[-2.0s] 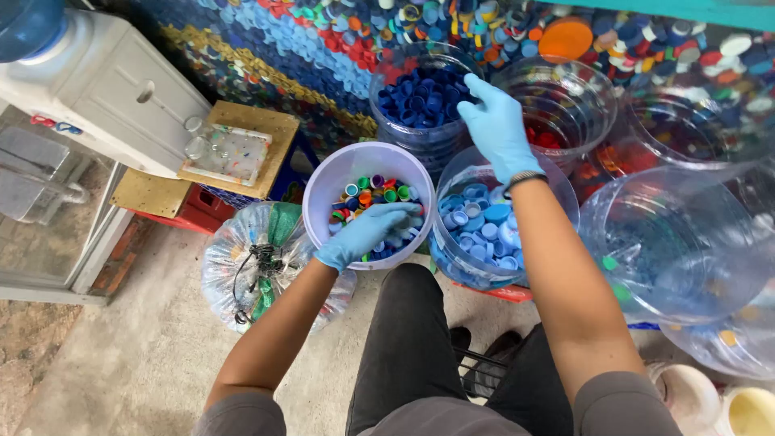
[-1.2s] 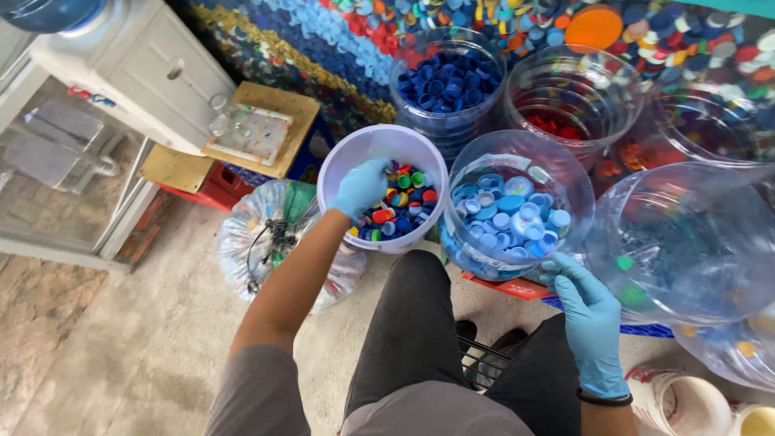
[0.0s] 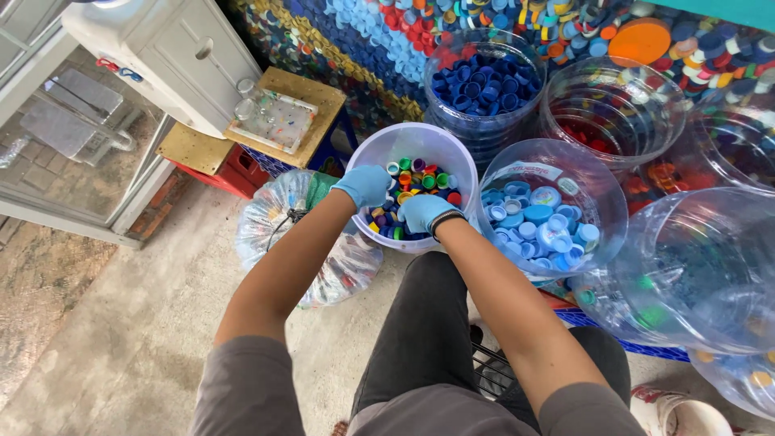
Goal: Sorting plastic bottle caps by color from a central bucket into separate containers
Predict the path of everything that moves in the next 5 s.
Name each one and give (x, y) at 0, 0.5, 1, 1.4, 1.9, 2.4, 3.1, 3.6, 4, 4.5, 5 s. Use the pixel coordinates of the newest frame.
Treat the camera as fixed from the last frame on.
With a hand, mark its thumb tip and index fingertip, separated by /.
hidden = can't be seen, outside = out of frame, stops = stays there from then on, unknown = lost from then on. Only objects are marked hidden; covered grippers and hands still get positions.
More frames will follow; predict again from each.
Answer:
green bottle cap: hidden hidden hidden hidden hidden hidden hidden hidden hidden (406, 223) (432, 185)
left hand: (386, 191)/(384, 190) (390, 203)/(390, 204) (400, 184)/(402, 175) (451, 209)/(456, 198) (528, 247)/(536, 239) (436, 176)/(429, 174) (388, 216)/(395, 201) (393, 224)/(389, 214) (399, 233)/(392, 218) (411, 223)/(410, 217) (434, 185)/(441, 176)
right hand: (412, 226)/(398, 220) (418, 223)/(415, 220) (415, 170)/(410, 164) (498, 101)/(483, 98) (535, 86)/(532, 68) (565, 112)/(558, 96) (405, 210)/(404, 208) (403, 225)/(409, 220) (395, 228)/(402, 224) (419, 158)/(414, 153) (516, 131)/(508, 125)

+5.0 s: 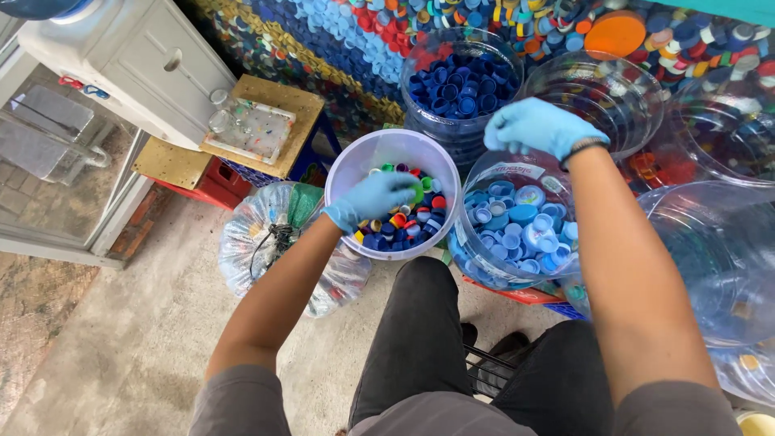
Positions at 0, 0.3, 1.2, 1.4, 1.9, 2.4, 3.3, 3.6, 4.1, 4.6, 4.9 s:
green bottle cap: (415, 193) (430, 139) (607, 230) (666, 253) (622, 315) stops
mustard yellow bottle cap: hidden hidden hidden hidden hidden hidden (480, 236) (606, 287) outside hidden hidden
left hand: (417, 195)/(423, 184) (429, 137)/(438, 127) (628, 242)/(656, 196) (668, 255)/(689, 214) (474, 204)/(485, 192) (378, 210)/(379, 203) (490, 232)/(489, 229) (569, 285)/(576, 274) (441, 197)/(445, 190) (390, 204)/(392, 199) (385, 191)/(392, 184)
right hand: (496, 135)/(488, 128) (529, 201)/(514, 190) (608, 245)/(636, 212) (680, 267)/(711, 244) (732, 287)/(756, 268) (627, 278)/(642, 258) (484, 268)/(513, 232) (582, 288)/(622, 265) outside outside (708, 318)/(734, 298)

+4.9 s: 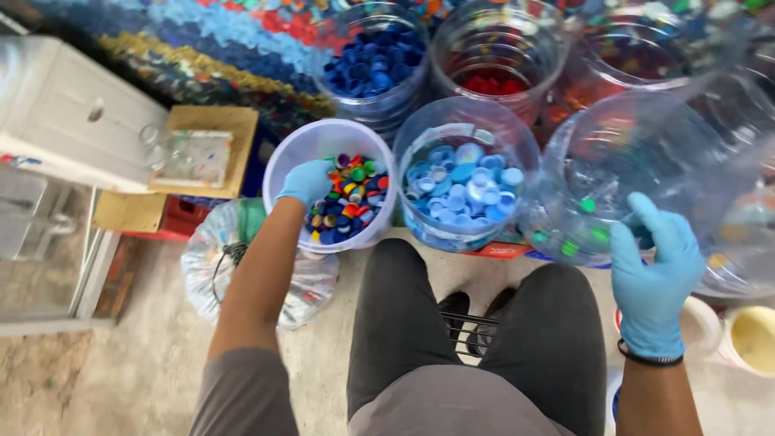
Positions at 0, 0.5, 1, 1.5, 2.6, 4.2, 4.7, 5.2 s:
bright yellow bottle cap: hidden hidden hidden hidden (349, 199) hidden (685, 270) (685, 270)
dark blue bottle cap: hidden hidden hidden hidden hidden (351, 190) (359, 199) (366, 216)
left hand: (326, 182)/(333, 173) (347, 199)/(343, 186) (349, 192)/(350, 182) (343, 189)/(342, 177) (343, 191)/(349, 186) (359, 204)/(361, 176) (371, 214)/(366, 184) (378, 232)/(370, 201)
right hand: (621, 223)/(635, 197) (532, 234)/(540, 210) (519, 237)/(526, 212) (479, 241)/(484, 219) (343, 210)/(342, 177) unknown

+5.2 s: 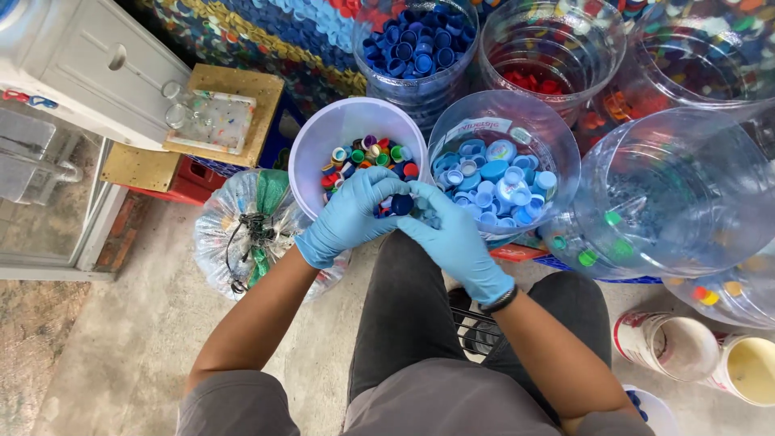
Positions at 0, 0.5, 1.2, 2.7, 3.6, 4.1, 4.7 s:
dark blue bottle cap: (402, 203) (405, 172) hidden hidden hidden hidden hidden
left hand: (411, 222)/(408, 189) (382, 198)/(375, 161) (344, 204)/(347, 180) (319, 228)/(322, 214) (351, 211)/(347, 200) (354, 208)/(347, 198) (352, 203)/(352, 198)
right hand: (400, 218)/(407, 184) (397, 183)/(402, 155) (417, 55)/(431, 4) (367, 213)/(358, 198) (364, 197)/(356, 188) (355, 128)/(343, 113) (432, 47)/(437, 5)

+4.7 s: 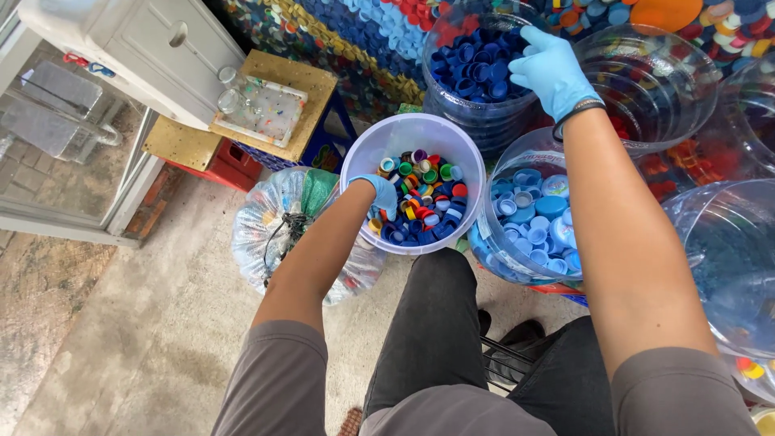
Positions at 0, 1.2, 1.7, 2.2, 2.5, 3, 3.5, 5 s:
orange bottle cap: hidden hidden hidden hidden hidden (403, 201) (420, 163) (437, 144)
left hand: (395, 215)/(394, 208) (408, 160)/(408, 160) (417, 111)/(427, 140) (382, 188)/(387, 184) (393, 218)/(388, 206) (401, 196)/(405, 188) (418, 170)/(426, 138) (438, 171)/(427, 122)
right hand: (510, 71)/(523, 28) (403, 175)/(403, 152) (407, 167)/(408, 147) (497, 90)/(498, 87) (510, 59)/(530, 13) (477, 139)/(477, 117) (416, 174)/(422, 142) (437, 131)/(435, 121)

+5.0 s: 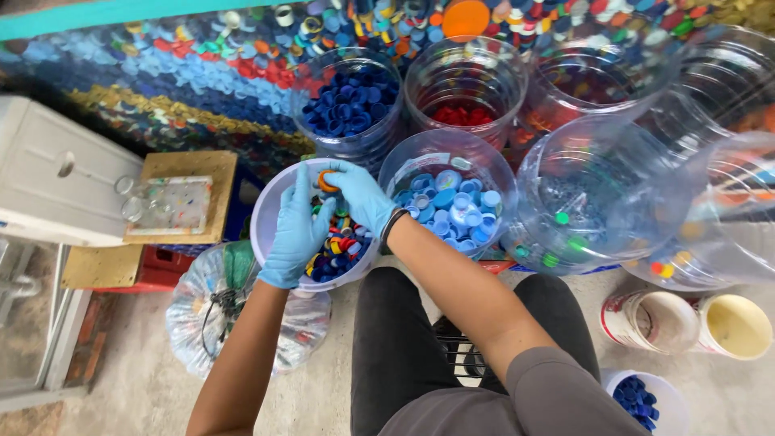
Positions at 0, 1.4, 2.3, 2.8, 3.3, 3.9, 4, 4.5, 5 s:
red-orange bottle cap: hidden hidden hidden hidden (350, 223) (572, 86) (594, 77) hidden hidden
dark blue bottle cap: hidden hidden hidden hidden hidden (385, 214) (391, 219) (442, 222) hidden
left hand: (330, 203)/(304, 166) (320, 242)/(321, 239) (340, 240)/(341, 229) (335, 243)/(329, 234) (352, 225)/(352, 206) (387, 224)/(391, 206) (398, 233)/(398, 210) (451, 236)/(447, 205) (364, 107)/(356, 93)
right hand: (322, 169)/(319, 162) (641, 34)/(625, 32) (414, 237)/(402, 222) (402, 252)/(395, 233) (344, 234)/(342, 208) (566, 92)/(562, 74) (588, 78)/(594, 62) (552, 146)/(542, 127) (486, 296)/(474, 279)

